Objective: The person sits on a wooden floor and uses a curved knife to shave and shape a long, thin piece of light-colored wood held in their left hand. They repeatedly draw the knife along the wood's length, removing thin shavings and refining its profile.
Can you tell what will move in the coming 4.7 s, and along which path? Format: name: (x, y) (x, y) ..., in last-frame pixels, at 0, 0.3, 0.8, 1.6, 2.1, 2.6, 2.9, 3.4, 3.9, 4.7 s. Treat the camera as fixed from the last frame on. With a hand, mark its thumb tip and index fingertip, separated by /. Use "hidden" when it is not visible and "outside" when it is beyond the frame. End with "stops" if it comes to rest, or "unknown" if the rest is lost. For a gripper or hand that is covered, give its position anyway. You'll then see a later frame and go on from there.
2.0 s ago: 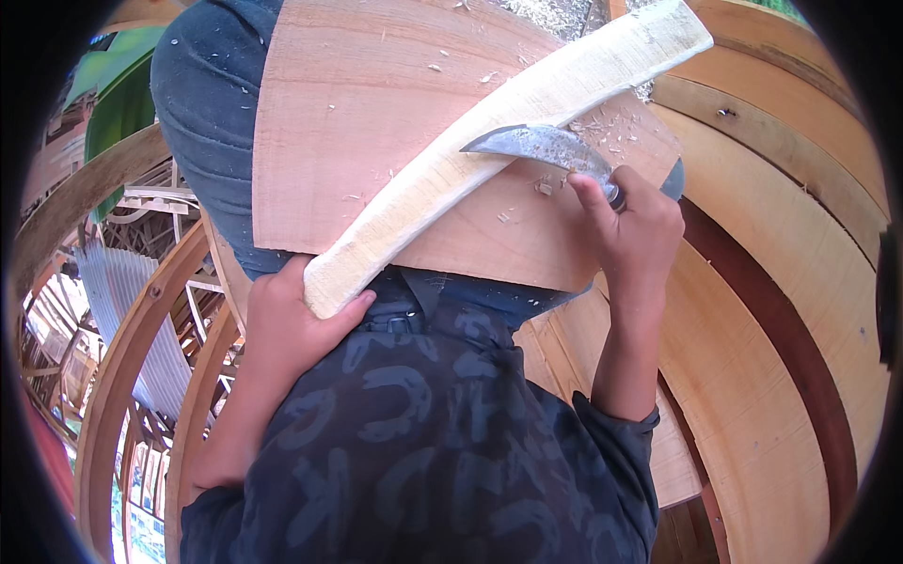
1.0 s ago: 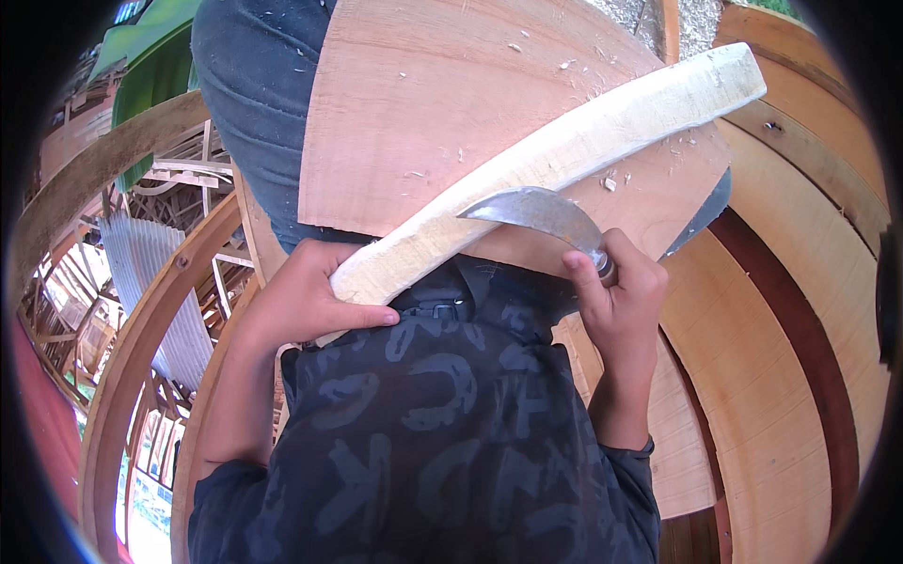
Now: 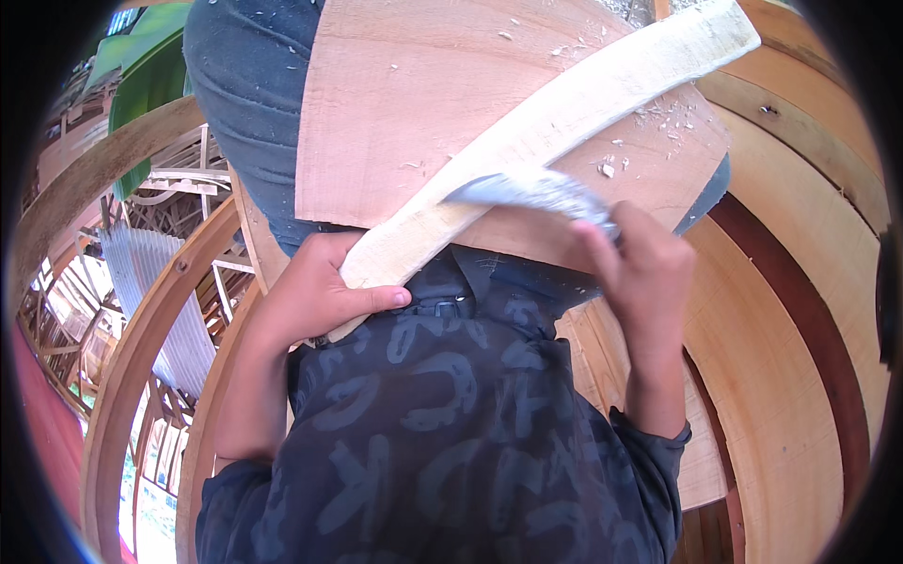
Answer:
long pale curved wood piece: (522, 144) (515, 142) (520, 146) (517, 139) (525, 142) (532, 144) (537, 141) (535, 137) (538, 147) (542, 148)
curved metal knife: (555, 193) (559, 178) (539, 199) (590, 156) (561, 172) (557, 191) (752, 110) (598, 173) (585, 179) (652, 137)
left hand: (405, 303)/(390, 263) (403, 301)/(393, 258) (398, 304)/(389, 260) (394, 306)/(391, 260) (395, 307)/(388, 261) (386, 311)/(386, 258) (398, 313)/(389, 262) (390, 317)/(387, 264) (395, 305)/(384, 263) (404, 295)/(389, 260)
right hand: (569, 218)/(618, 235) (576, 197)/(632, 215) (547, 225)/(609, 241) (600, 191)/(651, 208) (570, 201)/(625, 209) (572, 214)/(632, 224) (730, 143)/(727, 181) (616, 181)/(667, 206) (602, 205)/(651, 225) (656, 161)/(686, 195)

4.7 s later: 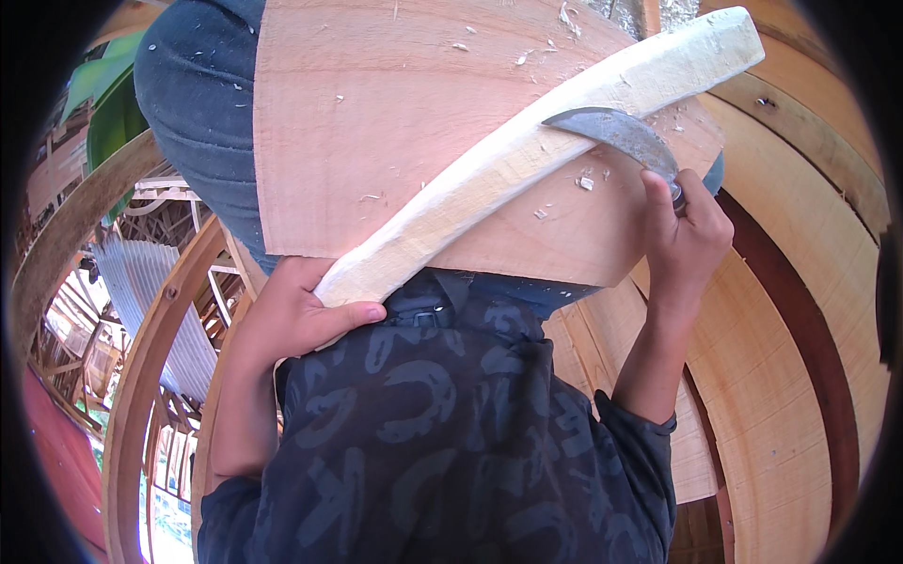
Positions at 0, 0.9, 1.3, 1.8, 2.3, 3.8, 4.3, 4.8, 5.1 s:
long pale curved wood piece: (514, 154) (430, 138) (453, 137) (488, 162) (490, 175) (500, 154) (524, 158) (533, 158) (516, 170)
curved metal knife: (634, 137) (559, 202) (487, 236) (571, 195) (581, 168) (645, 138) (746, 101) (725, 79) (579, 161)
left hand: (379, 318)/(364, 280) (347, 370)/(344, 306) (413, 356)/(396, 301) (416, 377)/(412, 327) (417, 391)/(402, 349) (395, 389)/(397, 322) (394, 392)/(433, 287) (410, 394)/(410, 288) (401, 384)/(412, 300)
right hand: (637, 164)/(670, 197) (564, 241)/(593, 256) (500, 270)/(557, 270) (572, 238)/(625, 256) (583, 209)/(638, 237) (647, 181)/(672, 215) (738, 138)/(723, 186) (728, 118)/(721, 175) (613, 198)/(661, 225)

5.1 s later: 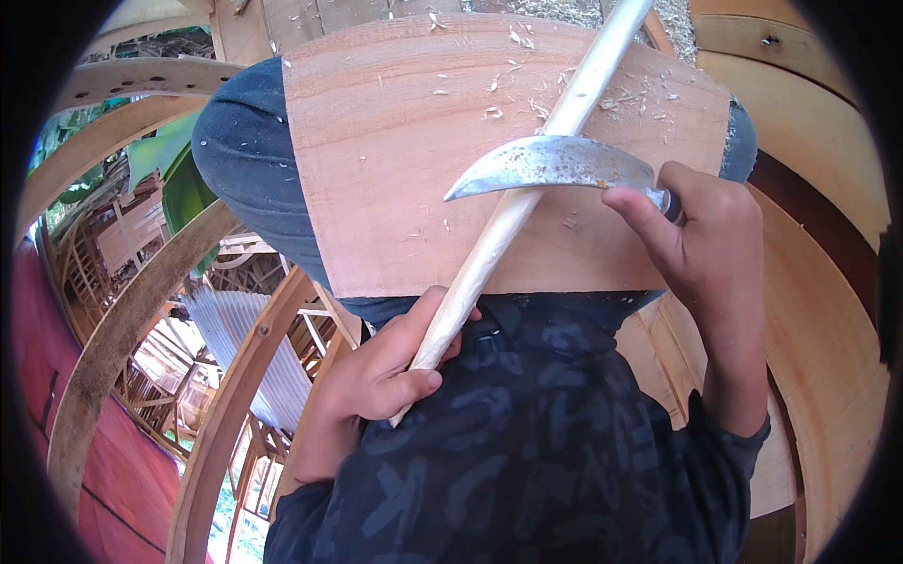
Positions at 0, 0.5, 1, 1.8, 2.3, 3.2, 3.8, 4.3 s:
long pale curved wood piece: (532, 183) (551, 184) (537, 174) (536, 190) (553, 178) (546, 171) (561, 172) (545, 182)
curved metal knife: (583, 161) (627, 168) (719, 64) (589, 160) (657, 103) (649, 54) (718, 51) (600, 134)
left hand: (445, 378)/(468, 314) (462, 388)/(448, 303) (425, 393)/(475, 329) (427, 392)/(481, 325) (427, 392)/(486, 325) (410, 377)/(454, 353) (408, 379)/(450, 352) (396, 368)/(451, 355)
right hand: (615, 187)/(684, 204) (654, 185)/(708, 212) (725, 111)/(740, 158) (603, 192)/(677, 204) (672, 137)/(715, 171) (660, 83)/(710, 136) (715, 89)/(737, 147) (619, 165)/(679, 188)

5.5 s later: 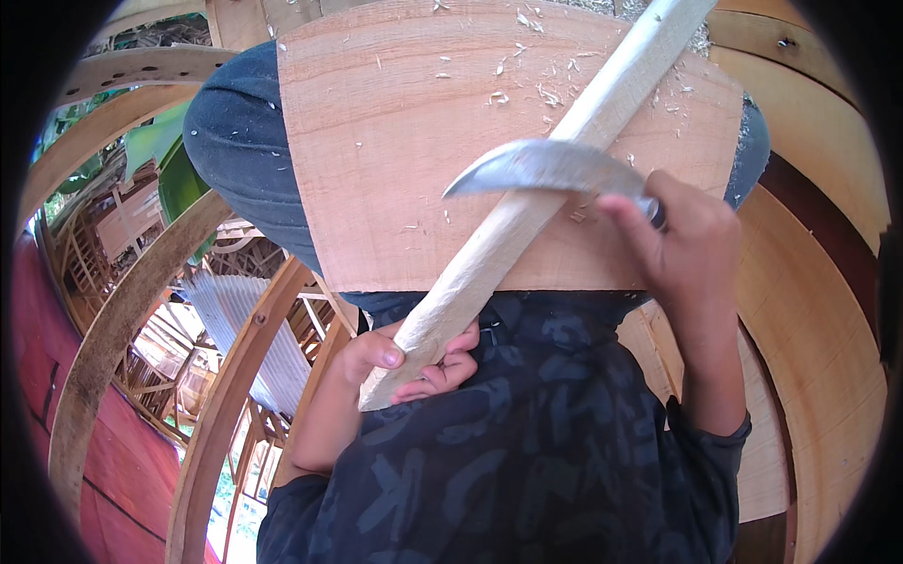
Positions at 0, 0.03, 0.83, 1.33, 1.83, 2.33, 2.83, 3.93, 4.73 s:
long pale curved wood piece: hidden hidden (562, 173) (570, 171) (556, 158) (567, 158) (552, 161) (331, 66) (481, 68)
curved metal knife: (574, 166) (601, 140) (783, 83) (691, 72) (703, 67) (626, 87) (608, 74) (711, 53) (641, 146)
right hand: (600, 190)/(666, 201) (611, 172)/(677, 191) (780, 129)/(788, 176) (703, 106)/(738, 163) (709, 101)/(737, 156) (641, 129)/(699, 162) (635, 109)/(703, 151) (699, 100)/(703, 110) (653, 186)/(667, 209)

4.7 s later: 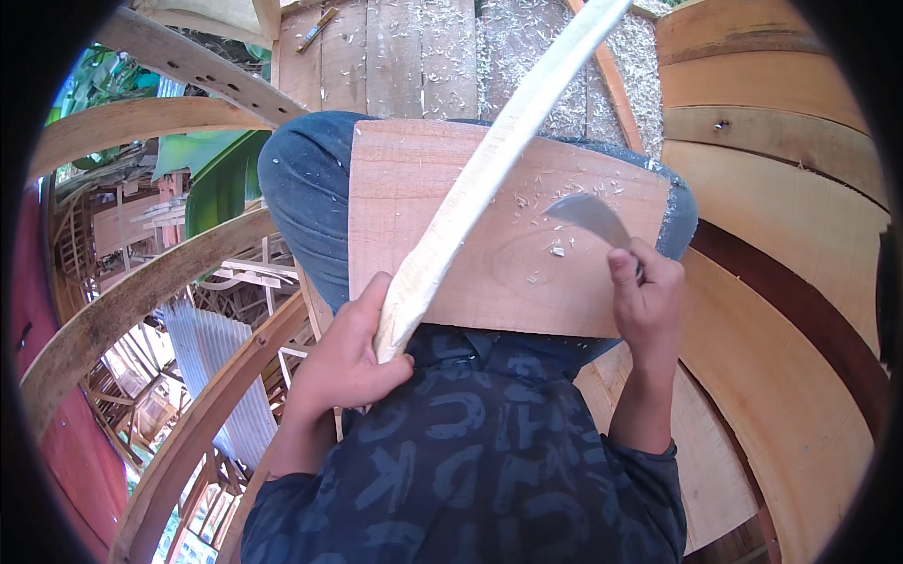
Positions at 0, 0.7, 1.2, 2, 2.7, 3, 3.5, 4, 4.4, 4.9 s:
long pale curved wood piece: (494, 158) (521, 206) (516, 216) (525, 225) (510, 220) (506, 224) (504, 229) (521, 223) (526, 227) (529, 223)
curved metal knife: (601, 220) (576, 190) (525, 266) (531, 271) (528, 281) (505, 286) (516, 276) (647, 157) (556, 258) (637, 183)
left hand: (402, 360)/(406, 296) (436, 375)/(445, 313) (423, 385)/(460, 329) (437, 387)/(464, 316) (428, 359)/(461, 336) (449, 372)/(461, 340) (437, 373)/(471, 340) (450, 378)/(478, 336) (458, 374)/(478, 318) (453, 374)/(478, 332)
right hand: (608, 247)/(622, 268) (577, 218)/(617, 237) (527, 286)/(581, 290) (534, 290)/(590, 290) (542, 300)/(576, 303) (546, 288)/(556, 286) (557, 284)/(569, 287) (659, 207)/(671, 221) (602, 258)/(608, 252) (656, 226)/(666, 236)

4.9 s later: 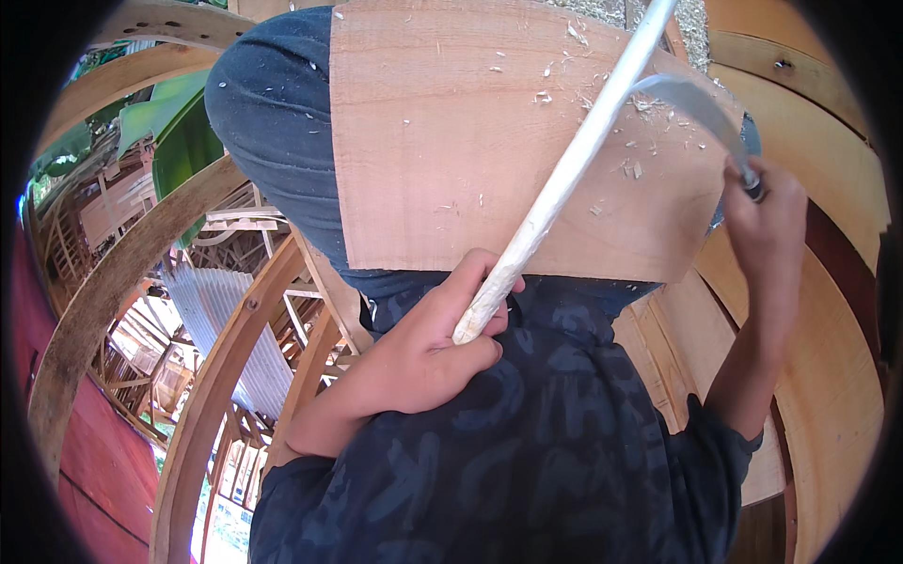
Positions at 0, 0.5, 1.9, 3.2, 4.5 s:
long pale curved wood piece: (584, 145) (586, 148) (587, 144) (594, 154) (571, 121)
curved metal knife: (708, 111) (741, 77) (696, 102) (789, 90) (597, 179)
left hand: (488, 348)/(516, 288) (486, 363)/(525, 303) (470, 368)/(535, 312) (474, 371)/(531, 311) (507, 325)/(515, 251)
right hand: (730, 168)/(737, 181) (755, 126)/(764, 150) (729, 151)/(738, 155) (789, 143)/(789, 158) (663, 188)/(676, 189)

